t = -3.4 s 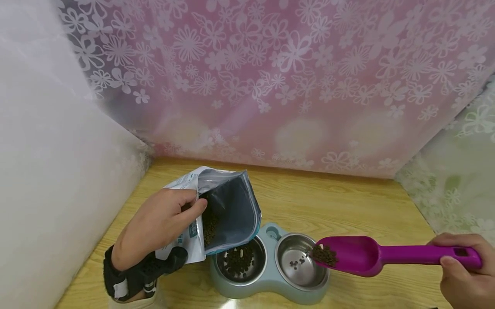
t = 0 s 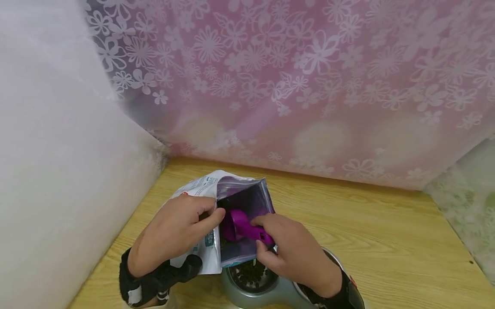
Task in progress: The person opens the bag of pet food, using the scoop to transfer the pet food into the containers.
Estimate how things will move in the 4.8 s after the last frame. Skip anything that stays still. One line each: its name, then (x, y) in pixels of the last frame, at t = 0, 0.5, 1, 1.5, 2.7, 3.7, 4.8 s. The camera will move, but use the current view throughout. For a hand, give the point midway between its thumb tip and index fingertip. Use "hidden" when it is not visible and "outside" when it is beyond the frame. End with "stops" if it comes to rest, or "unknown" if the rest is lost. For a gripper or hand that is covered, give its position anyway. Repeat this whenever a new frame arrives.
magenta plastic scoop: (242, 227) (242, 229) (243, 228) (245, 227) (269, 223) (399, 244) (394, 257)
right hand: (259, 235) (252, 232) (251, 230) (253, 224) (316, 211) (479, 236) (453, 247)

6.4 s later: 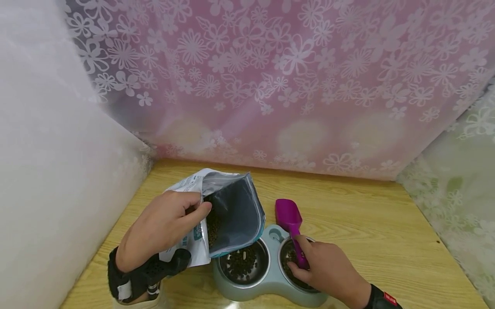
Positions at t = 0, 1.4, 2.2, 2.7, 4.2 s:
magenta plastic scoop: (293, 227) (272, 216) stops
teal and white pet food bag: hidden (183, 212) (169, 217) (164, 220) hidden
right hand: (297, 255) (187, 217) (167, 216) (167, 208) unknown

